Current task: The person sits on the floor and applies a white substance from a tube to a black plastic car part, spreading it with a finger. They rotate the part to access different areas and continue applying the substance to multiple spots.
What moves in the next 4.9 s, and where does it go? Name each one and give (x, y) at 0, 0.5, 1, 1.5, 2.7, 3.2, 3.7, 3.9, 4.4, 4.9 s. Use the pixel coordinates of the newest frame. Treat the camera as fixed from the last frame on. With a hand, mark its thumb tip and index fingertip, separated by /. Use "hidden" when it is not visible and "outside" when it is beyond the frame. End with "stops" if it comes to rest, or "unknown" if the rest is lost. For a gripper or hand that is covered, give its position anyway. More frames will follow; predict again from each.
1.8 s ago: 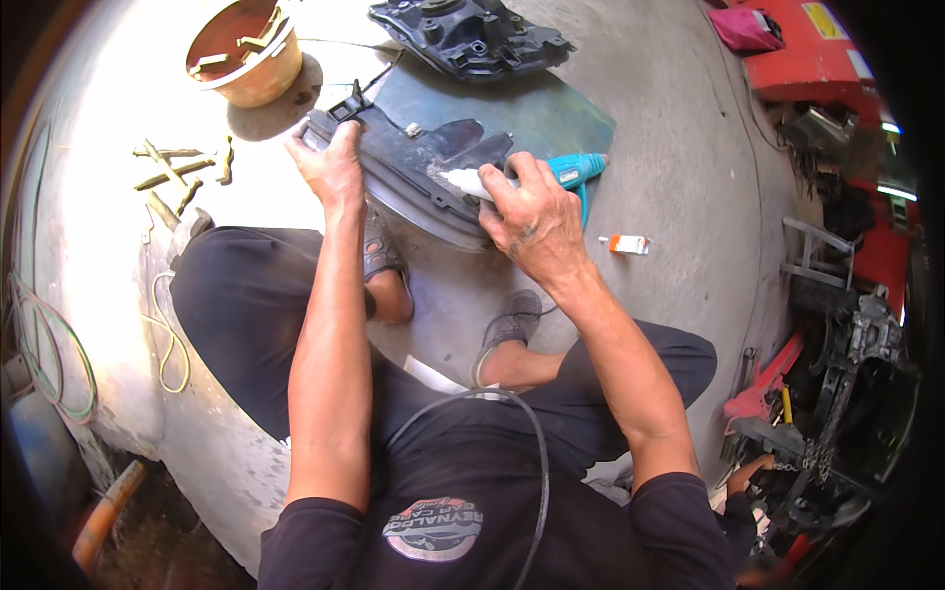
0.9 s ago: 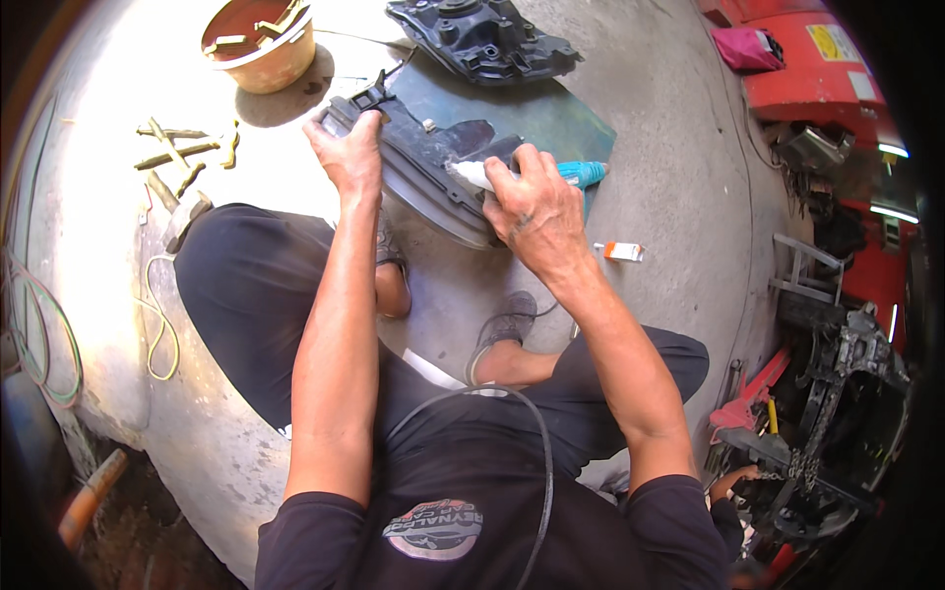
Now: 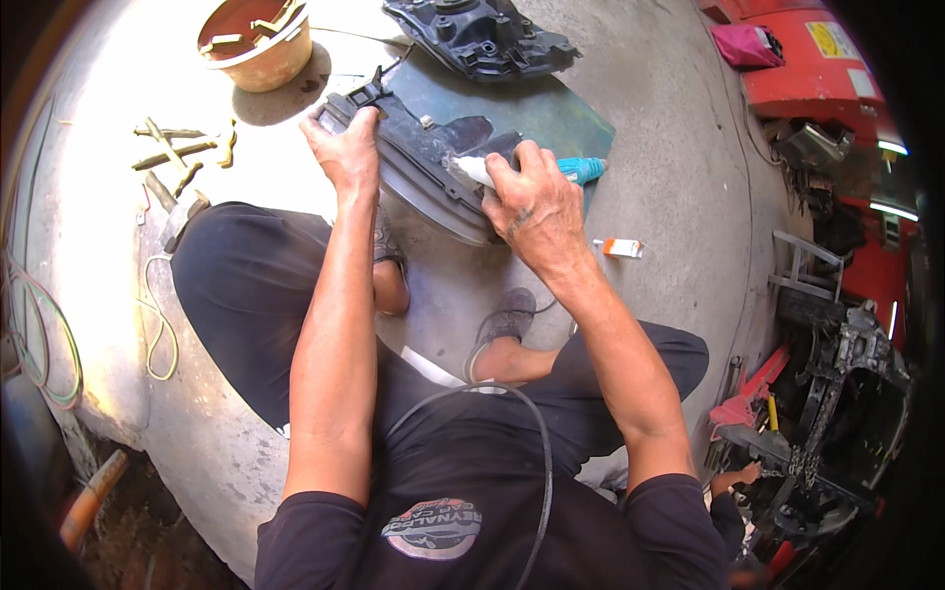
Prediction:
small white glue bottle: (477, 171) (478, 176) (482, 180) (480, 180) (490, 186) stops
right hand: (500, 187)/(501, 172) (501, 193)/(498, 172) (504, 195)/(501, 175) (502, 195)/(502, 183) (511, 199)/(508, 184) (511, 209)/(511, 187) (516, 204)/(515, 193) stops

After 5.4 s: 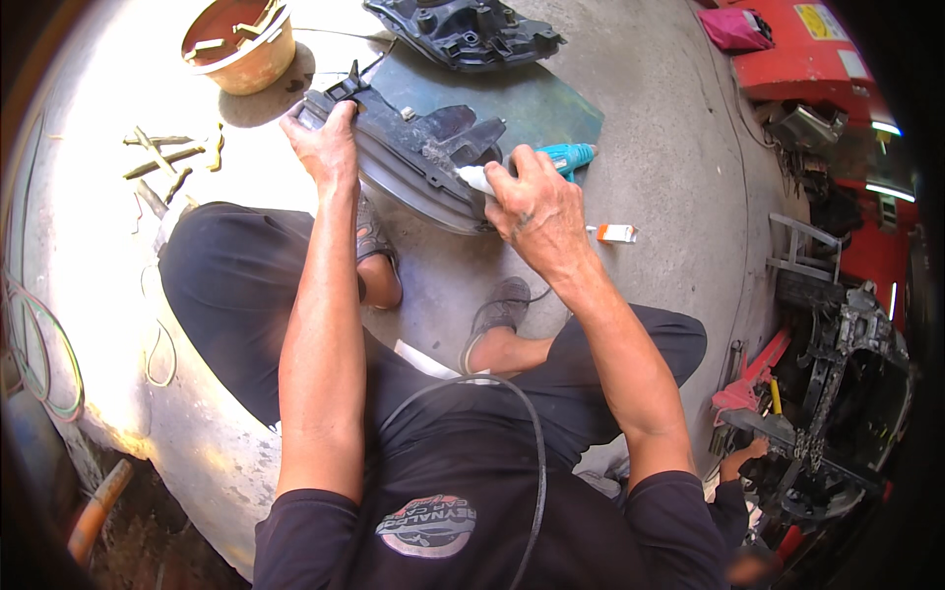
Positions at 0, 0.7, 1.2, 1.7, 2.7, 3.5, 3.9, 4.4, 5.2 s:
black plastic headlight housing: (408, 153) (407, 154) (407, 154) (414, 167) (398, 181) (399, 176) (396, 182) (396, 189) (498, 187)
small white glue bottle: (477, 178) (478, 173) (486, 177) (620, 197) (563, 246) (576, 229) stops
left hand: (346, 100)/(305, 101) (345, 101)/(304, 102) (343, 103)/(304, 104) (320, 117)/(287, 117) (303, 124)/(287, 119) (320, 150)/(295, 130) (312, 155)/(293, 136) (305, 154)/(293, 148) (366, 119)/(383, 123)
right hand: (501, 191)/(500, 180) (500, 193)/(496, 170) (500, 196)/(503, 174) (616, 208)/(623, 194) (560, 247)/(570, 249) (504, 203)/(500, 218) (501, 203)/(487, 216) (490, 199)/(489, 199) (618, 216)/(621, 213)

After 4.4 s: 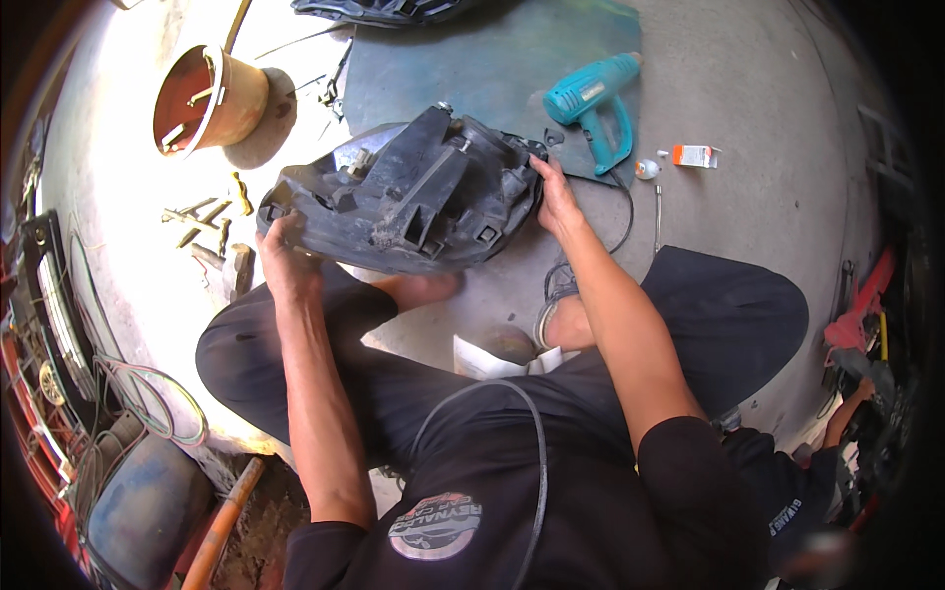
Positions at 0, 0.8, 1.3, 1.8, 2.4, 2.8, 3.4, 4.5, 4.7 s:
black plastic headlight housing: (409, 195) (501, 190) (527, 225) (522, 220) (515, 213) (501, 216) (461, 230) (501, 221) (458, 247)
left hand: (290, 219)/(282, 210) (319, 173)/(347, 156) (355, 172)/(384, 165) (345, 165)/(386, 154) (381, 156)/(419, 150) (383, 175)/(424, 166) (484, 295)/(375, 249) (458, 297)/(389, 223) (450, 295)/(388, 218)
right hand: (532, 158)/(535, 149) (681, 189)/(689, 171) (732, 253)/(723, 227) (717, 250)/(703, 236) (659, 290)/(651, 292) (613, 309)/(612, 319) (535, 364)/(543, 348) (545, 385)/(560, 356) (725, 305)/(733, 294)

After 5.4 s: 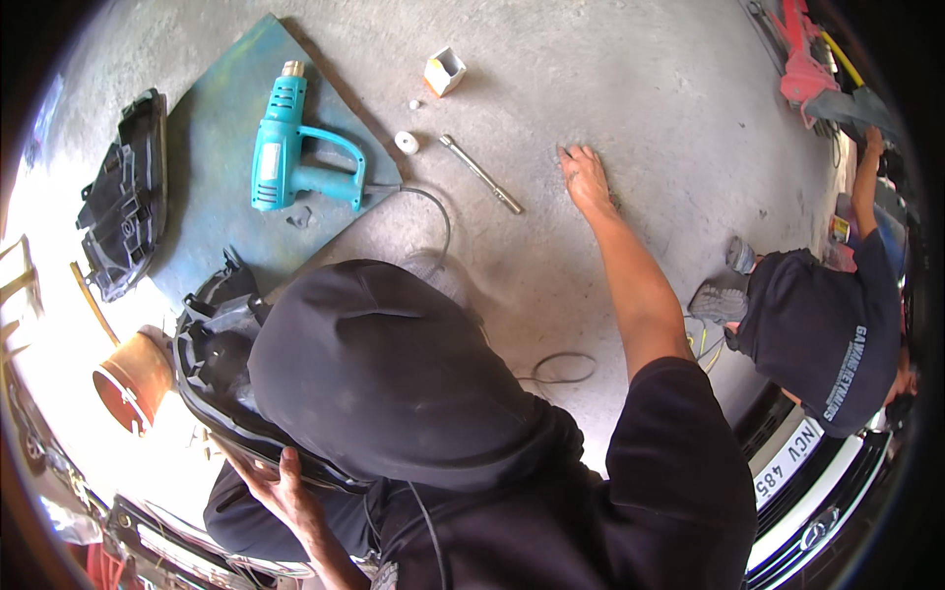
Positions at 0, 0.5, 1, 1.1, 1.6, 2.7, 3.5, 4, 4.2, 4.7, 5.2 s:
black plastic headlight housing: (229, 369) (255, 387) (253, 408) (256, 412) stops
left hand: (287, 446)/(217, 435) (299, 450)/(232, 432) (290, 462)/(231, 435) (292, 463)/(235, 437) (293, 462)/(236, 434) stops
right hand: (566, 168)/(562, 152) (570, 156)/(575, 157) (181, 291)/(198, 263) (171, 362)/(175, 335) (203, 355)/(195, 346) (210, 339)/(203, 333) (206, 340)/(200, 333) (203, 346)/(197, 340) stops

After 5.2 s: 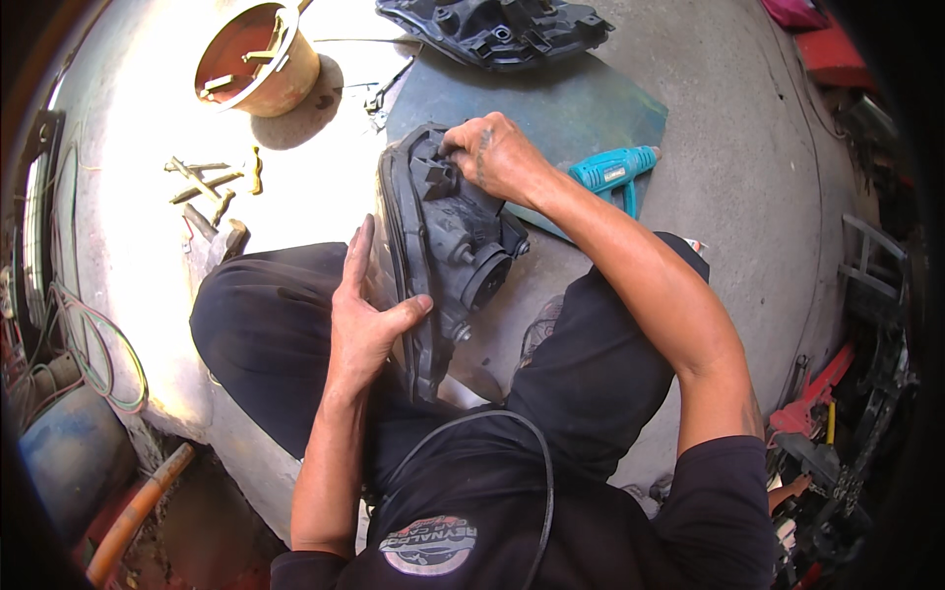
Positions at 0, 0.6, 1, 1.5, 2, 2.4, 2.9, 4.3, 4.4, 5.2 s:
small white glue bottle: hidden (628, 250) (628, 250) (659, 238) (521, 133) (475, 143) (466, 149) (472, 145) (485, 136) (645, 248)
left hand: (424, 307)/(370, 227) (421, 307)/(361, 230) (413, 304)/(349, 228) (425, 306)/(363, 226) (425, 306)/(373, 227) (425, 307)/(372, 226) (425, 307)/(373, 224) (423, 307)/(371, 225) (422, 307)/(371, 225) (401, 299)/(351, 218)
right hand: (456, 155)/(447, 144) (635, 259)/(637, 256) (630, 267)/(647, 265) (654, 240)/(665, 235) (541, 145)/(522, 118) (498, 140)/(483, 130) (483, 146)/(480, 138) (499, 141)/(483, 130) (511, 140)/(492, 121) (628, 249)/(640, 247)

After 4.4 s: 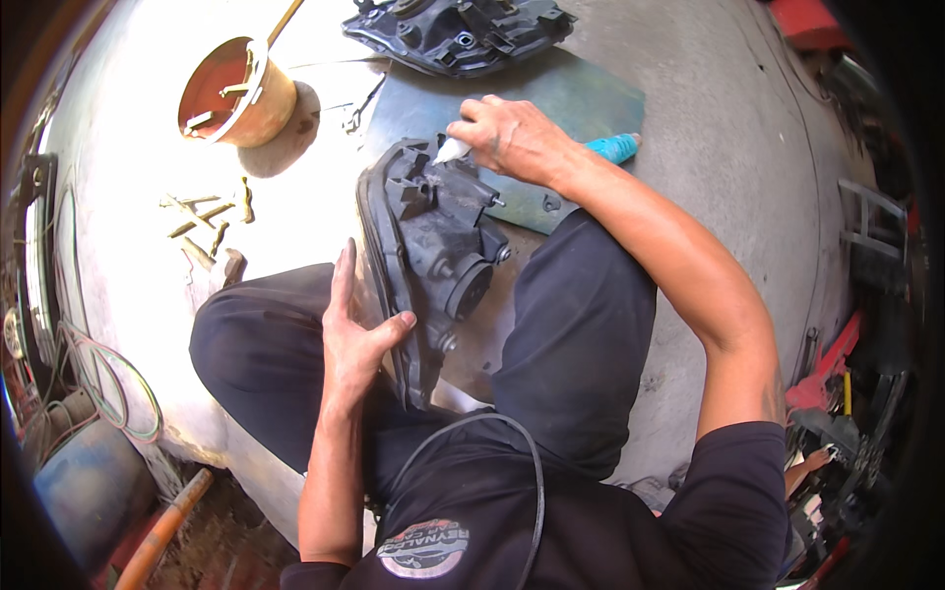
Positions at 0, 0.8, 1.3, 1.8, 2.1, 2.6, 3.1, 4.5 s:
black plastic headlight housing: (427, 258) (419, 247) (401, 240) (397, 249) (435, 251) (438, 253) hidden hidden
small white glue bottle: (453, 147) (637, 240) (631, 239) (631, 239) (631, 239) hidden hidden hidden
left hand: (408, 322)/(353, 246) (385, 317)/(333, 242) (362, 313)/(305, 244) (370, 327)/(308, 257) (415, 320)/(342, 235) (415, 321)/(359, 242) unknown
right hand: (483, 147)/(462, 131) (621, 241)/(633, 238) (650, 344)/(661, 338) (650, 336)/(645, 339) (664, 321)/(667, 321) (499, 157)/(500, 146) (438, 160)/(432, 149) (439, 152)/(437, 139)

